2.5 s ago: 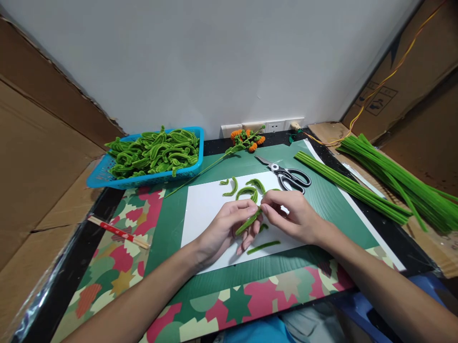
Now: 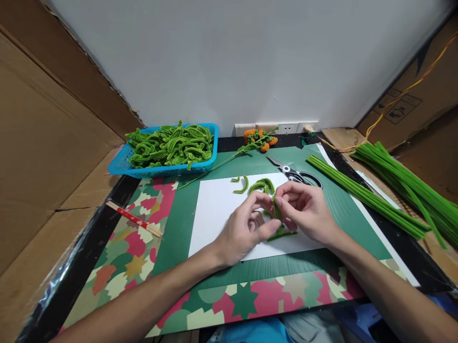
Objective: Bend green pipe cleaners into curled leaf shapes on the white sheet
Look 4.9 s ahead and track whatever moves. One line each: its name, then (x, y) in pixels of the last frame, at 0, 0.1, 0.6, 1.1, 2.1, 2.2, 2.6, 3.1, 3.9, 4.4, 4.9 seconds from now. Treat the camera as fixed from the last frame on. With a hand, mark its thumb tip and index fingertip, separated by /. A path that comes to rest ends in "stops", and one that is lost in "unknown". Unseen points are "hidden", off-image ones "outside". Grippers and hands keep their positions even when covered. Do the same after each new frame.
curled green pipe cleaner leaf: (276, 212) (273, 213) (258, 211) (266, 206) (253, 211) (253, 212) (253, 216) (257, 211) (267, 201) (268, 208) (266, 202)
left hand: (283, 223)/(273, 207) (285, 227)/(272, 209) (272, 209)/(273, 212) (267, 201)/(269, 211) (273, 205)/(265, 212) (274, 206)/(264, 214) (267, 211)/(264, 221) (268, 209)/(270, 210) (275, 207)/(273, 223) (275, 215)/(274, 227) (270, 209)/(262, 231)
right hand: (271, 205)/(276, 205) (268, 207)/(274, 204) (272, 200)/(276, 209) (273, 204)/(278, 215) (274, 205)/(268, 207) (273, 206)/(269, 208) (268, 206)/(270, 217) (267, 206)/(274, 215) (276, 190)/(281, 200) (272, 195)/(272, 206) (272, 194)/(276, 210)

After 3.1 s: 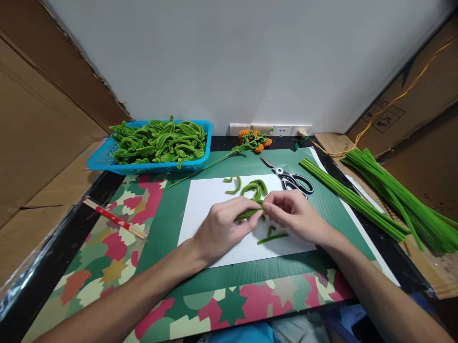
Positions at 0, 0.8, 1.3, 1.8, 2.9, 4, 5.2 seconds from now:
curled green pipe cleaner leaf: (249, 213) (259, 204) (261, 211) (259, 205) (262, 200) (258, 204) (276, 197)
left hand: (260, 212)/(262, 214) (267, 210)/(265, 226) (267, 219)/(265, 230) (263, 212)/(253, 234) (264, 208)/(257, 230) (263, 209)/(252, 227) (253, 198)/(253, 206)
right hand: (260, 209)/(266, 218) (269, 193)/(274, 203) (264, 197)/(265, 209) (265, 197)/(268, 213) (264, 195)/(257, 188) (267, 202)/(253, 192) (279, 186)/(268, 185)

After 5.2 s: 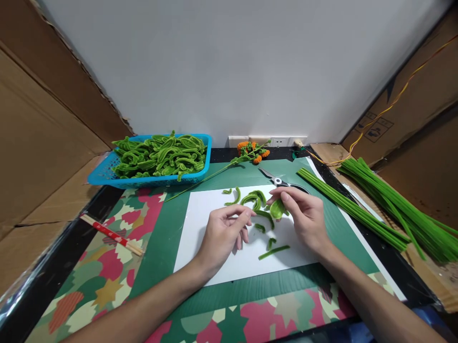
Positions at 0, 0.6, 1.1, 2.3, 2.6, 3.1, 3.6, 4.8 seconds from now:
curled green pipe cleaner leaf: (277, 209) (271, 199) (272, 211) (274, 211) (277, 211) (270, 237) (270, 245) hidden
left hand: (255, 210)/(254, 218) (245, 203)/(246, 211) (245, 204)/(246, 211) (246, 206)/(247, 215) (245, 206)/(248, 215) (247, 207)/(248, 217) (247, 207)/(249, 216) (247, 228)/(254, 234)
right hand: (280, 198)/(269, 196) (280, 199)/(272, 201) (271, 212)/(267, 216) (275, 210)/(271, 212) (274, 210)/(269, 212) (277, 233)/(269, 239) (278, 248)/(264, 247) (262, 229)/(259, 228)

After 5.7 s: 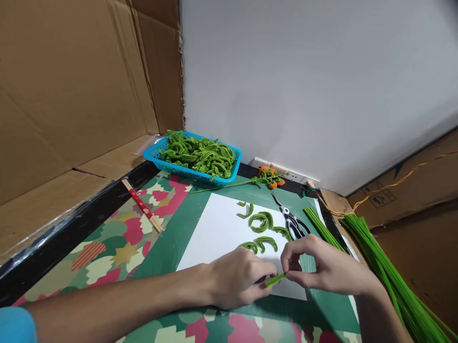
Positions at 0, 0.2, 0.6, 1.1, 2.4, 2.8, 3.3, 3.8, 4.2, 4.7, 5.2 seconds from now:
short green pipe cleaner piece: (275, 280) (273, 267) (283, 275) (275, 244) (276, 242) (270, 231) (263, 227) (264, 228) (267, 225) stops
left hand: (277, 288)/(262, 294) (286, 278)/(273, 287) (295, 285)/(276, 290) (282, 252)/(272, 276) (277, 259)/(286, 226) (276, 238)/(275, 225) (271, 217)/(266, 221) (274, 221)/(271, 223) (273, 231)/(269, 222) (274, 228)/(271, 220) (271, 225)/(271, 221)
right hand: (290, 275)/(287, 278) (282, 265)/(282, 263) (283, 277)/(278, 266) (281, 242)/(277, 237) (275, 239)/(270, 244) (272, 233)/(267, 239) (269, 234)/(266, 229) (268, 235)/(263, 235) (273, 234)/(266, 234) stops

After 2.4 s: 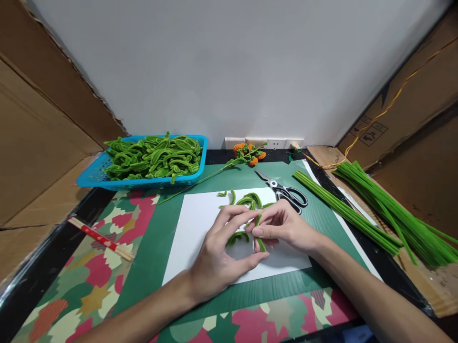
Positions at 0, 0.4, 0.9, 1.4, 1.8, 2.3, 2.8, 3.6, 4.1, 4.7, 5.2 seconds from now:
short green pipe cleaner piece: (258, 232) (250, 222) (242, 219) (245, 219) (248, 214) stops
left hand: (265, 250)/(262, 214) (256, 229)/(252, 215) (243, 208)/(245, 211) (249, 211)/(251, 211) (252, 221)/(249, 210) (252, 218)/(250, 208) (248, 215)/(250, 210) (247, 213)/(245, 216) (248, 214)/(245, 220) (245, 213)/(241, 218) (245, 210)/(241, 216)
right hand: (252, 234)/(250, 239) (248, 227)/(247, 233) (248, 227)/(244, 222) (248, 227)/(245, 228) (253, 224)/(246, 228) (251, 226)/(248, 227) (252, 224)/(248, 226) (257, 221)/(252, 227) (256, 222)/(252, 228) (251, 222)/(248, 224) (250, 221)/(250, 224)

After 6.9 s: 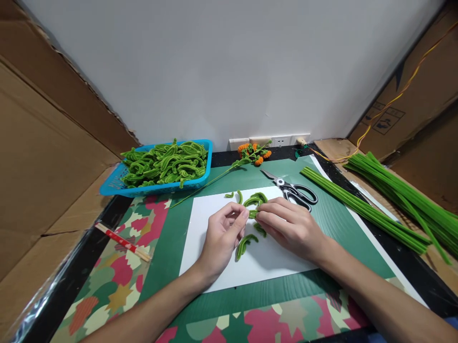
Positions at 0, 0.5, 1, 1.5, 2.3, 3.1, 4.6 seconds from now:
left hand: (251, 210)/(248, 219) (251, 211)/(246, 220) (251, 213)/(246, 223) (250, 212)/(247, 222) (252, 213)/(249, 223) (252, 211)/(247, 220) (259, 221)/(255, 214)
right hand: (264, 218)/(255, 223) (263, 220)/(256, 229) (271, 214)/(257, 224) (260, 218)/(255, 212) (260, 219)/(257, 217) (261, 217)/(258, 215) (257, 223)/(263, 216)

